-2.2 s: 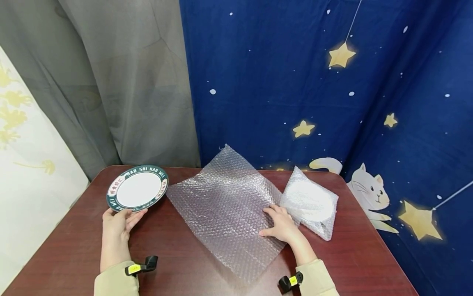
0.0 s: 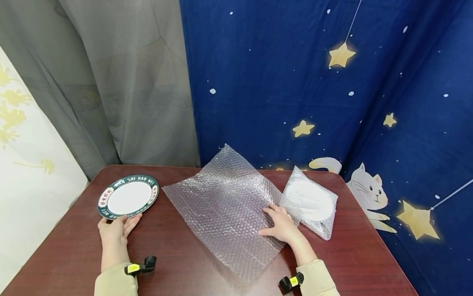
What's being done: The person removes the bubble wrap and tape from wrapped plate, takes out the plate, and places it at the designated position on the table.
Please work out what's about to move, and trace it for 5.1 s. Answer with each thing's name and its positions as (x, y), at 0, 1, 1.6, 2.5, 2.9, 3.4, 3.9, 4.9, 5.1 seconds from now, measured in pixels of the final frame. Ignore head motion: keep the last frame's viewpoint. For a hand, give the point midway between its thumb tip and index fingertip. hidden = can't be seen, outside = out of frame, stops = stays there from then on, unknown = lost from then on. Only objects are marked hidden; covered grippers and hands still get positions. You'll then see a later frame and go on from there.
left hand: (111, 217) (114, 214) (138, 207) (196, 197) (216, 200) (237, 201) (254, 201) (281, 215) (287, 217)
right hand: (257, 222) (259, 220) (266, 215) (295, 203) (305, 203) (316, 203) (328, 202) (338, 202) (337, 202)

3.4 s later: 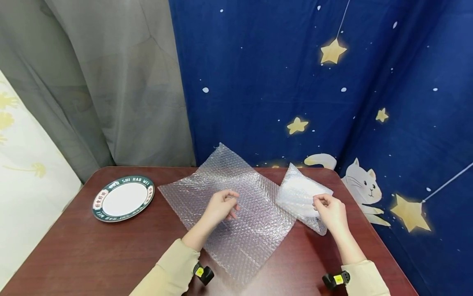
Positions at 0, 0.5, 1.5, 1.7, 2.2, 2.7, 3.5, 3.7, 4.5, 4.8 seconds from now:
left hand: (233, 199) (250, 198) (277, 212) (282, 214) (298, 225) (305, 227) (304, 225) (304, 224) (303, 219) (304, 219)
right hand: (311, 199) (323, 198) (333, 198) (332, 198) (333, 197) (330, 198) (327, 206) (327, 207) (327, 209) (329, 210)

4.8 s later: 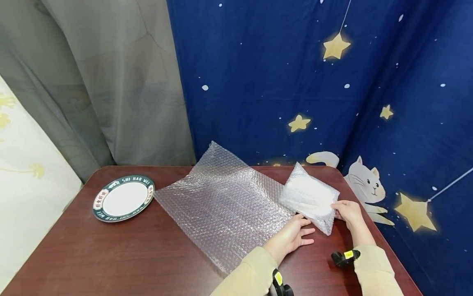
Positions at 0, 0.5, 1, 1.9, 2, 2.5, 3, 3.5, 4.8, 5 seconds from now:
white plate with red characters: (310, 197) (313, 196) (319, 196) (328, 197) (329, 196) (329, 194) (324, 191) (314, 189) (272, 191) (265, 192)
whitish bubble wrap with tape: (310, 197) (313, 197) (319, 196) (328, 198) (329, 197) (329, 196) (324, 192) (314, 190) (272, 192) (265, 193)
left hand: (304, 218) (305, 216) (310, 213) (313, 211) (314, 211) (314, 210) (308, 206) (293, 204) (250, 207) (243, 209)
right hand: (329, 207) (333, 208) (339, 208) (352, 210) (353, 209) (353, 208) (350, 203) (338, 202) (294, 204) (287, 204)

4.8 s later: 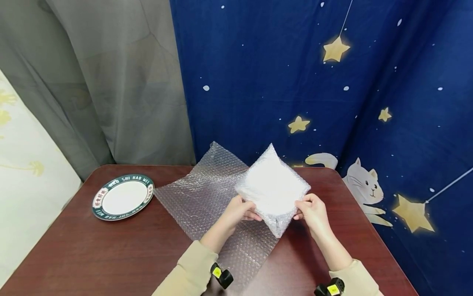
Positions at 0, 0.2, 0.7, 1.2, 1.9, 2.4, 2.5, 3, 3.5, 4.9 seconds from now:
white plate with red characters: (273, 189) (266, 190) (251, 192) (241, 196) stops
whitish bubble wrap with tape: (273, 190) (266, 191) (251, 193) (241, 197) (235, 198) (237, 200) stops
left hand: (250, 206) (243, 208) (229, 210) (218, 216) (211, 214) (212, 215) (212, 215) (212, 216) (214, 214) (213, 208)
right hand: (294, 203) (287, 203) (272, 205) (261, 209) (254, 210) (255, 212) (256, 212) (256, 212) (256, 212) (258, 204)

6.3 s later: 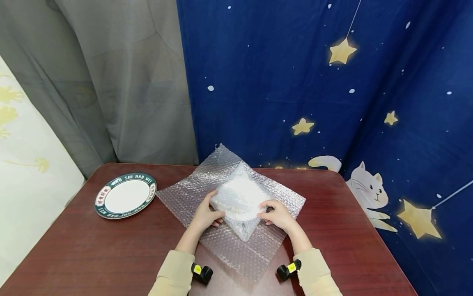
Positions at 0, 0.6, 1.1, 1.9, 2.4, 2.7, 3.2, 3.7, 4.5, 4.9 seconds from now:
left hand: (216, 202) (216, 201) (216, 200) (213, 196) (208, 195) (204, 195) (199, 197) (190, 195) (187, 190) (184, 190)
right hand: (254, 212) (256, 214) (256, 214) (255, 213) (255, 213) (255, 212) (257, 212) (258, 210) (265, 199) (269, 196)

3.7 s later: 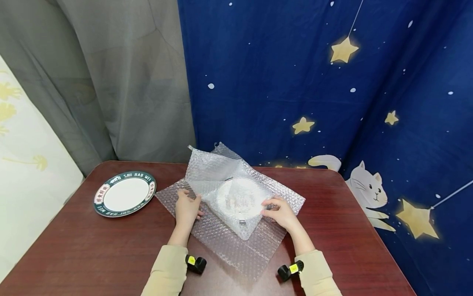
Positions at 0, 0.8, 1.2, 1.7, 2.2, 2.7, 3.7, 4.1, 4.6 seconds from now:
left hand: (190, 194) (186, 189) (184, 189) (179, 190) (178, 193) (178, 196) (181, 208) (179, 213) (179, 212)
right hand: (258, 209) (265, 198) (269, 195) (272, 194) (277, 186) (280, 182) (282, 207) stops

